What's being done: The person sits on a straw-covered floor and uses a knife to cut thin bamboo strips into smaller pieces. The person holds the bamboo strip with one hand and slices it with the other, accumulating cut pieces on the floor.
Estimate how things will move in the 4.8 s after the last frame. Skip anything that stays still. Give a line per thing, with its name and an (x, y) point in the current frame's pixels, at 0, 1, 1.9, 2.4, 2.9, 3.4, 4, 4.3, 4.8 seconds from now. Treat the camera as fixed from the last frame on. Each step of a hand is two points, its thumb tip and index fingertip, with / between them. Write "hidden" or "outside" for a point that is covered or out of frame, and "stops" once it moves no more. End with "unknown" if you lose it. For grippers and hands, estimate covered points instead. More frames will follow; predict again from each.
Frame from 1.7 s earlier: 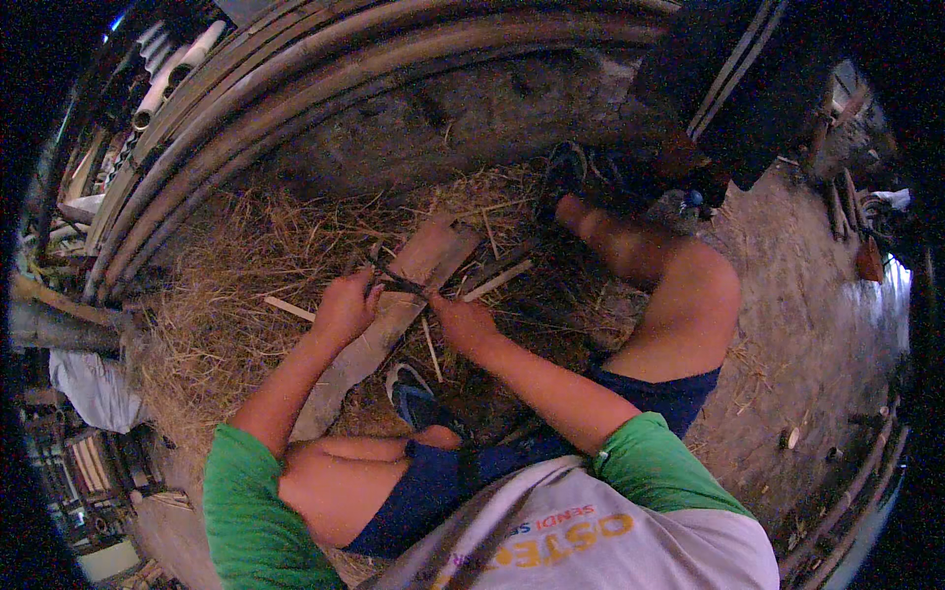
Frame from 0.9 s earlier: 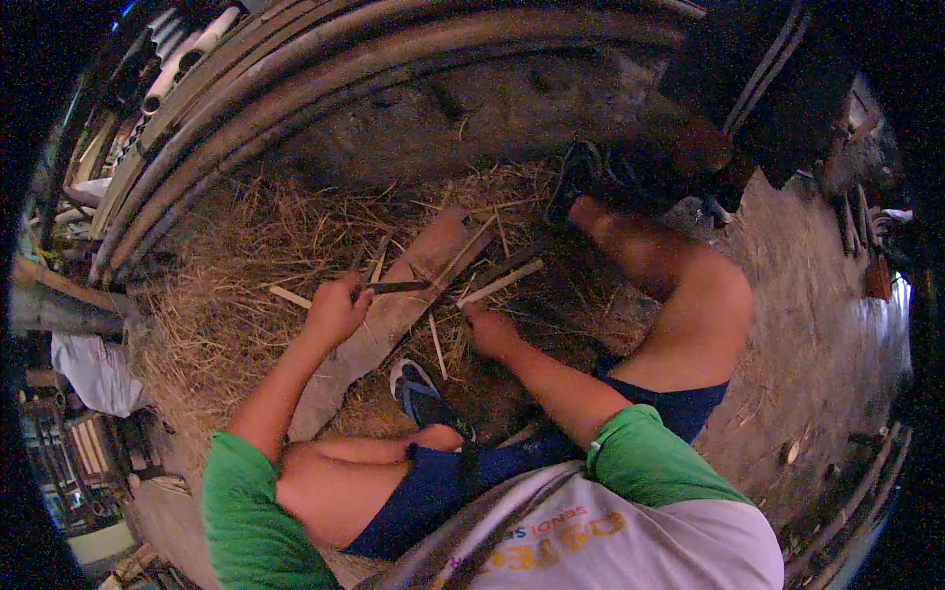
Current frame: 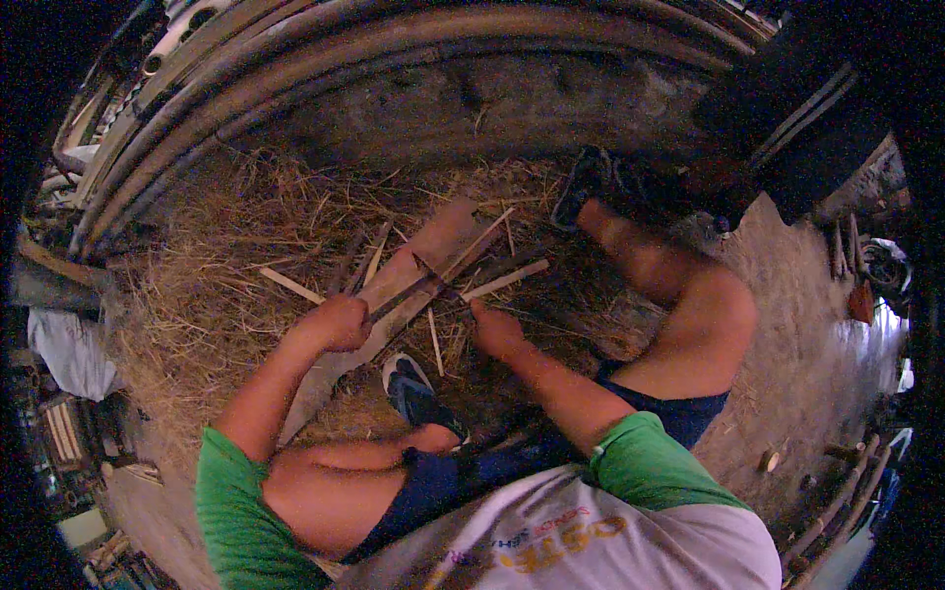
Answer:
knife with dark handle: (444, 283) (448, 288) (448, 288) (402, 306) (444, 281) (443, 280) (459, 264) (444, 258) (445, 283)
short flat bamboo strip: (396, 301) (401, 294) (401, 291) (407, 287) (404, 287) (402, 289) (420, 275) (418, 281) (402, 296)
left hand: (361, 334)/(350, 326) (373, 317)/(362, 315) (363, 318)/(359, 317) (387, 317)/(369, 314) (381, 307)/(370, 312) (375, 310)/(367, 311) (433, 334)/(413, 318) (413, 296)/(402, 286) (377, 291)/(366, 280)
right hand: (471, 329)/(474, 303) (469, 334)/(462, 307) (467, 325)/(473, 302) (427, 344)/(430, 317) (460, 319)/(464, 292) (460, 326)/(463, 299) (431, 316)/(453, 291) (438, 326)/(451, 292) (465, 330)/(480, 310)

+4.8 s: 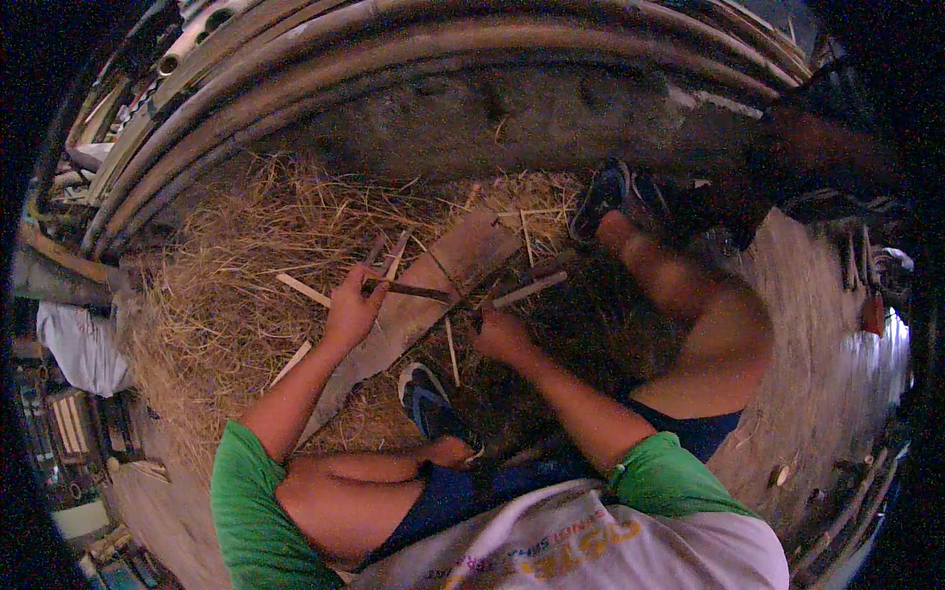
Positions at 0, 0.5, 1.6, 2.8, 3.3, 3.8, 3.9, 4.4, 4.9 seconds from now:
knife with dark handle: (452, 280) (431, 306) (454, 295) (455, 291) (456, 294) (455, 298) (456, 298) (438, 309) (442, 311)
short flat bamboo strip: (408, 289) (412, 307) (408, 309) (410, 303) (406, 298) stops
left hand: (383, 284)/(373, 274) (389, 320)/(370, 328) (370, 334)/(369, 332) (373, 342)/(370, 340) (381, 306)/(372, 295) (401, 302)/(393, 288) (404, 300)/(396, 287) (401, 297)/(398, 281) (400, 296)/(390, 289)
right hand: (471, 327)/(486, 308) (441, 343)/(455, 330) (475, 328)/(488, 320) (469, 333)/(481, 313) (480, 336)/(493, 321) (479, 338)/(493, 324) (480, 338)/(494, 324) (460, 344)/(475, 333) (459, 346)/(474, 332)

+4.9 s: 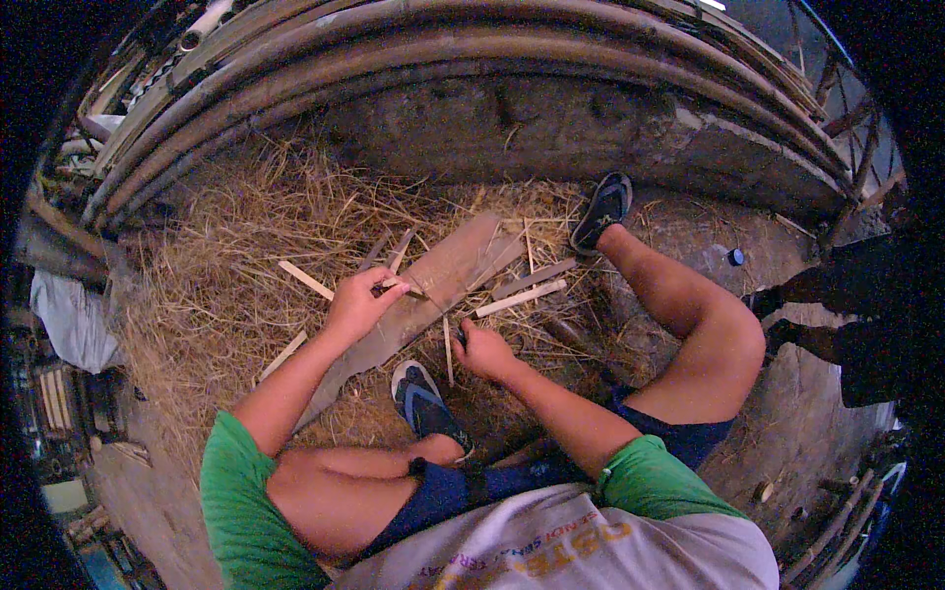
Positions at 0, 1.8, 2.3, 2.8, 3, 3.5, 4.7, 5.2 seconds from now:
knife with dark handle: (440, 310) (444, 310) (454, 299) (455, 303) (423, 313) (453, 307) (460, 280) (451, 280)
short flat bamboo strip: (405, 289) (404, 295) (409, 294) (411, 296) (415, 296) (413, 286) (405, 270) (408, 288)
left hand: (403, 290)/(393, 283) (376, 310)/(362, 305) (386, 309)/(371, 307) (385, 313)/(373, 309) (388, 314)/(375, 311) (380, 298)/(367, 297) (378, 269)/(373, 268) (386, 292)/(373, 300)
right hand: (455, 344)/(469, 332) (447, 338)/(463, 329) (462, 329)/(477, 331) (468, 332)/(481, 329) (450, 340)/(463, 336) (465, 329)/(481, 328) (466, 322)/(478, 292) (470, 332)/(481, 314)

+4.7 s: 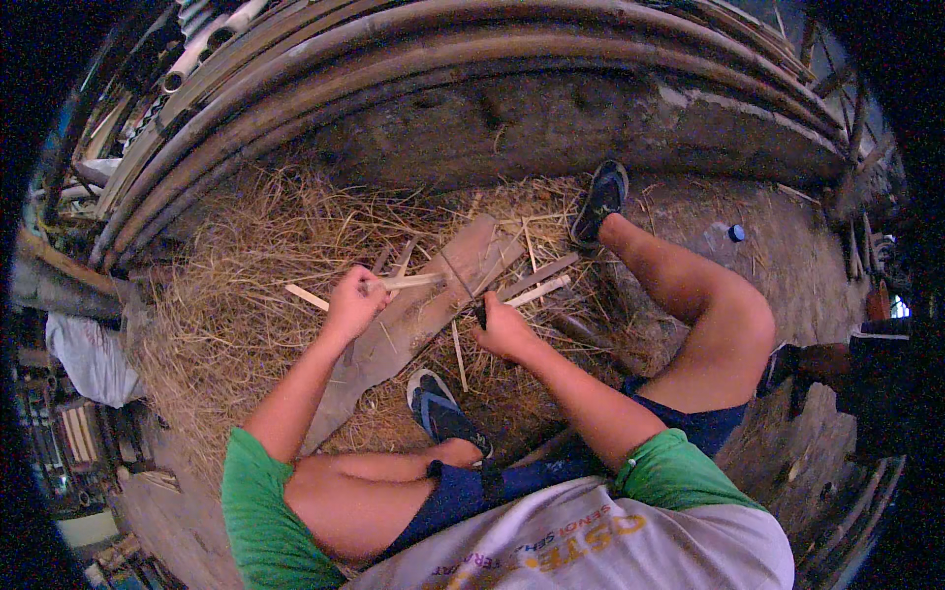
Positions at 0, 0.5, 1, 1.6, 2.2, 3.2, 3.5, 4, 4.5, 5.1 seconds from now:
knife with dark handle: (464, 286) (456, 286) (415, 315) (455, 300) (453, 312) (457, 301) (448, 308) (432, 313) (465, 307) (462, 295)
short flat bamboo strip: (408, 282) (413, 299) (417, 297) (414, 299) (415, 302) (409, 305) (416, 303) (415, 301) (415, 299) (402, 296)
left hand: (380, 283)/(376, 283) (391, 305)/(380, 314) (394, 311)/(391, 326) (389, 306)/(393, 324) (391, 311)/(397, 327) (393, 323)/(381, 319) (390, 322)/(381, 321) (380, 324)/(377, 326) (383, 327)/(380, 325) (402, 303)/(394, 291)
right hand: (473, 327)/(483, 296) (479, 336)/(489, 318) (441, 338)/(456, 333) (468, 326)/(484, 322) (454, 338)/(467, 331) (475, 335)/(491, 329) (476, 332)/(491, 323) (456, 342)/(470, 330) (475, 335)/(491, 325) (485, 330)/(504, 325)

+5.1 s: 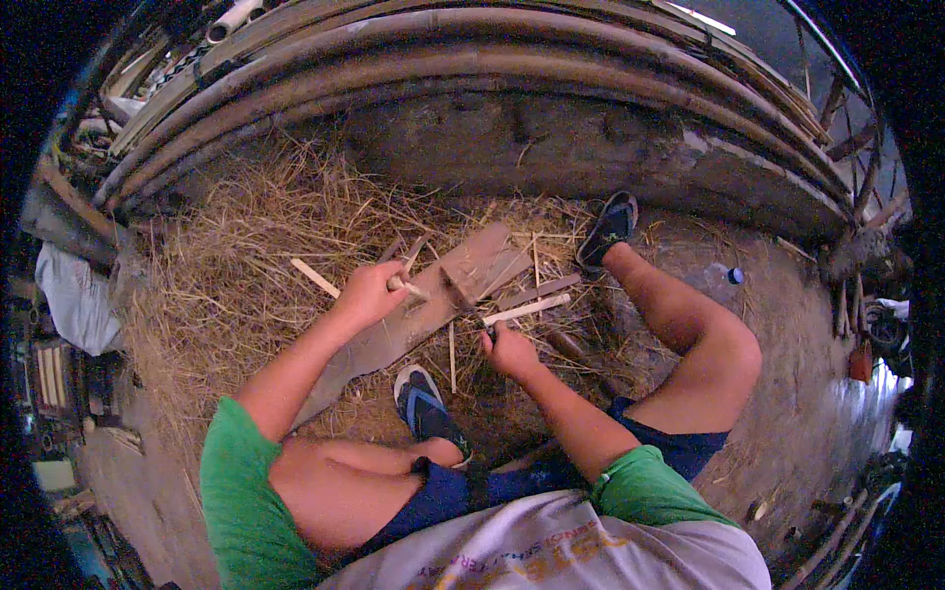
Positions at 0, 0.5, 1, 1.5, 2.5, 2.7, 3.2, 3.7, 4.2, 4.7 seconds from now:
knife with dark handle: (464, 298) (463, 298) (463, 300) (463, 285) (439, 302) (438, 303) (437, 305) (437, 310) (426, 299) (424, 300)
short flat bamboo strip: (409, 288) (420, 294) (417, 284) (428, 295) (427, 314) (427, 314) (426, 312) (425, 310) (420, 310) (417, 315)
left hand: (408, 295)/(402, 281) (422, 287)/(415, 282) (423, 281)/(420, 267) (428, 285)/(432, 284) (421, 304)/(420, 299) stops
right hand: (481, 336)/(499, 333) (476, 341)/(492, 330) (474, 342)/(490, 326) (474, 328)/(487, 309) (459, 354)/(469, 330) (457, 355)/(467, 332) (458, 356)/(468, 337) (456, 355)/(468, 341) stops

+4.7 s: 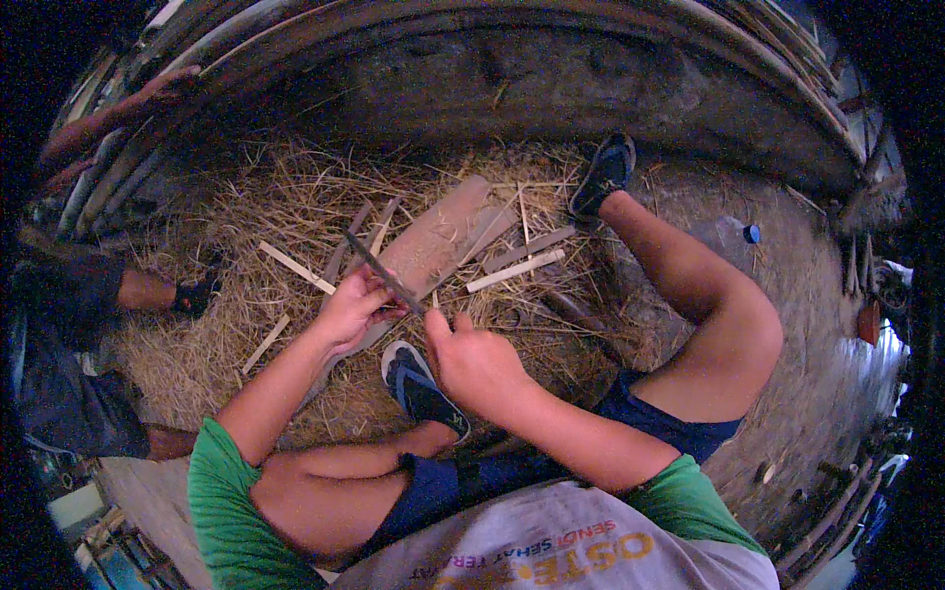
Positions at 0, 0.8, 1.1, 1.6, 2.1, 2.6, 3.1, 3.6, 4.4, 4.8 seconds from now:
knife with dark handle: (391, 280) (404, 287) (407, 287) (407, 285) (409, 288) (406, 282) (417, 276) (399, 299) (399, 284) (403, 289)
short flat bamboo strip: (391, 294) (396, 284) (398, 282) (397, 278) (398, 280) (396, 277) (407, 273) (400, 276) (388, 280) (391, 282)
left hand: (391, 286)/(392, 271) (392, 282)/(388, 276) (392, 283)/(389, 275) (394, 280)/(391, 273) (394, 280)/(392, 275) (359, 187)/(330, 195) (442, 166)/(428, 173) (416, 197)/(392, 210) (394, 189)/(387, 214) (398, 187)/(382, 190)
right hand: (440, 343)/(446, 329) (431, 338)/(444, 321) (434, 336)/(444, 312) (432, 335)/(446, 312) (435, 336)/(447, 313) (437, 337)/(446, 305) (446, 329)/(457, 303) (436, 341)/(445, 319) (435, 331)/(442, 301) (440, 329)/(444, 297)

